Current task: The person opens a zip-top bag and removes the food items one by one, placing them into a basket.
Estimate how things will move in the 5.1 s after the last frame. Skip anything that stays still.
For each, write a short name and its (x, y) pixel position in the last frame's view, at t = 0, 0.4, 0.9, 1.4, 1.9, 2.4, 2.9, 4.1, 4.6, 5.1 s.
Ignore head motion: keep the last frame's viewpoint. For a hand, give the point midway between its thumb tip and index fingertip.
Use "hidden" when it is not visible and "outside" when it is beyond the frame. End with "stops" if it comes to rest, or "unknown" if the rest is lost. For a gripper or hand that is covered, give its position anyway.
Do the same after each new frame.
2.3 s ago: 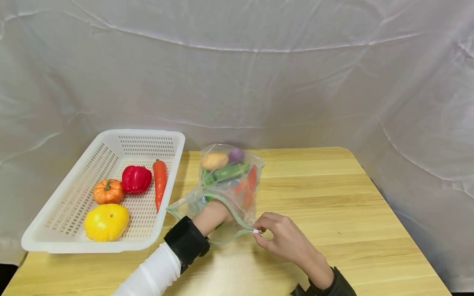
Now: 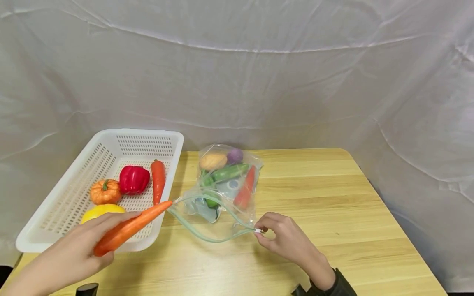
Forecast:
orange carrot with green top: (126, 230) (121, 209) (127, 211) (121, 214) stops
long red chili pepper: (246, 188) (246, 188) (246, 188) (246, 188) (246, 188) (248, 184) (244, 189) (202, 231) (141, 229) (124, 219)
left hand: (128, 236) (119, 214) (137, 205) (204, 226) (240, 213) (241, 187) (245, 193) (183, 254) (125, 257) (102, 245)

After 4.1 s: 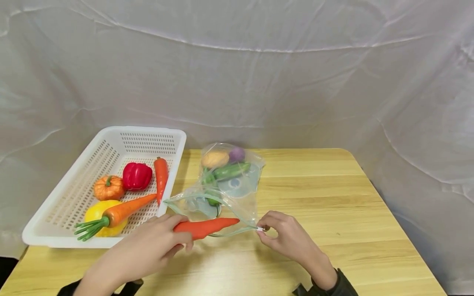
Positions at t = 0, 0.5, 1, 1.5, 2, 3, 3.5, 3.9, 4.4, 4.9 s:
long red chili pepper: (203, 228) (143, 224) (127, 215) (133, 213) stops
green pepper: (230, 171) (230, 171) (230, 171) (230, 171) (230, 171) (230, 171) (232, 169) (236, 178) (237, 185) (234, 184)
left hand: (184, 250) (128, 251) (105, 239) (112, 216) (180, 218) unknown
right hand: (256, 232) (256, 232) (255, 231) (255, 231) (254, 231) (249, 239) stops

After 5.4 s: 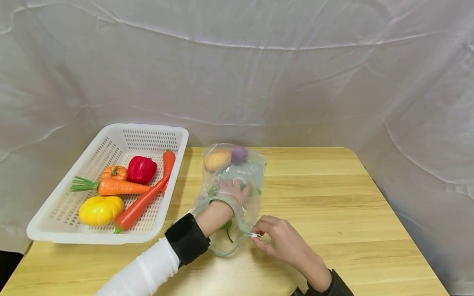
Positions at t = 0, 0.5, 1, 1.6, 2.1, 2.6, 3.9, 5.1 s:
clear zip-top bag: (230, 194) (229, 193) (224, 201) (223, 211) (230, 216) (228, 212) stops
green pepper: (236, 189) (232, 203) (230, 218) (228, 230) (226, 242) (179, 207) (156, 198) (156, 198)
green pepper: (224, 217) (224, 217) (224, 217) (224, 217) (224, 217) (224, 217) (224, 217) (226, 228)
left hand: (244, 195) (237, 205) (228, 220) (234, 246) (226, 244) (195, 200) (155, 193) (224, 240)
right hand: (251, 238) (251, 235) (251, 234) (254, 231) (255, 227) (256, 228) (267, 220) (256, 232)

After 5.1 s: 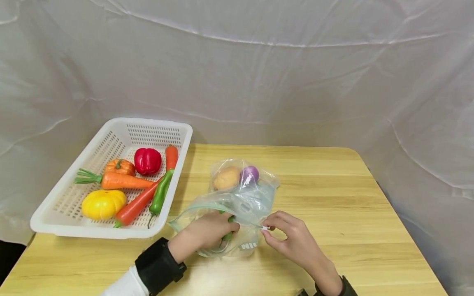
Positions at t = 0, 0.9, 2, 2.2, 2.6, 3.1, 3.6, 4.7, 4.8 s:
clear zip-top bag: (234, 207) (234, 208) (233, 209) (233, 209) (234, 209) (229, 202) (229, 193) stops
green pepper: (229, 225) (169, 212) (135, 186) (146, 187) (147, 191) stops
yellow potato: (227, 178) (227, 178) (227, 178) (227, 178) (227, 178) (227, 178) (228, 158) hidden hidden
left hand: (226, 237) (172, 225) (137, 203) (148, 201) (209, 234) (235, 187) (230, 167) (236, 197) (235, 207)
right hand: (260, 230) (262, 228) (263, 230) (263, 230) (260, 234) (249, 250) (248, 246) (253, 239) (255, 238)

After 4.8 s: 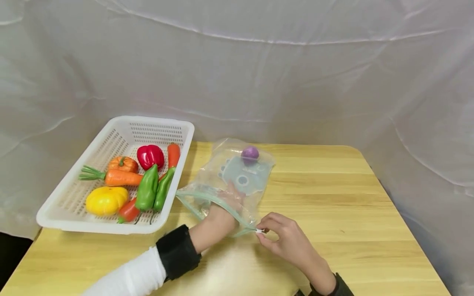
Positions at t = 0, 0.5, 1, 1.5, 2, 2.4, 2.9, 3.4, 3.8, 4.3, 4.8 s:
clear zip-top bag: (230, 187) (232, 188) (231, 189) (231, 186) (232, 188) (235, 187) (242, 183) (243, 182) (246, 179) (250, 176) (256, 180)
yellow potato: hidden (191, 227) (128, 185) (124, 194) stops
small purple eggplant: (250, 155) (250, 155) (250, 155) (250, 155) (250, 155) (250, 155) (256, 152) (256, 155) (251, 165) (241, 186) (225, 221)
left hand: (236, 205) (196, 230) (128, 184) (215, 233) (245, 175) (251, 166) (255, 163) (256, 163) (262, 168) (257, 208) (234, 215)
right hand: (255, 235) (260, 231) (261, 232) (258, 232) (250, 241) (252, 240) (256, 238) (258, 235) (262, 228) (279, 217) (291, 217)

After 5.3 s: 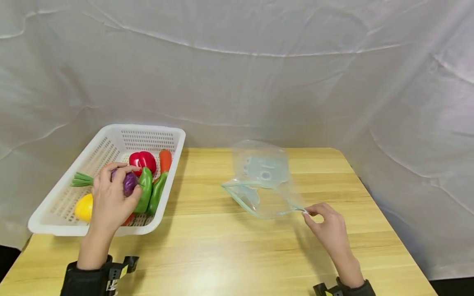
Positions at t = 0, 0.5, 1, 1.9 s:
clear zip-top bag: (261, 181) (298, 179) (335, 179) (342, 185)
small purple eggplant: (126, 182) (137, 174) (126, 168) (126, 168)
left hand: (136, 180) (131, 179) (138, 191) (196, 211)
right hand: (303, 213) (343, 213) (380, 215) (295, 200)

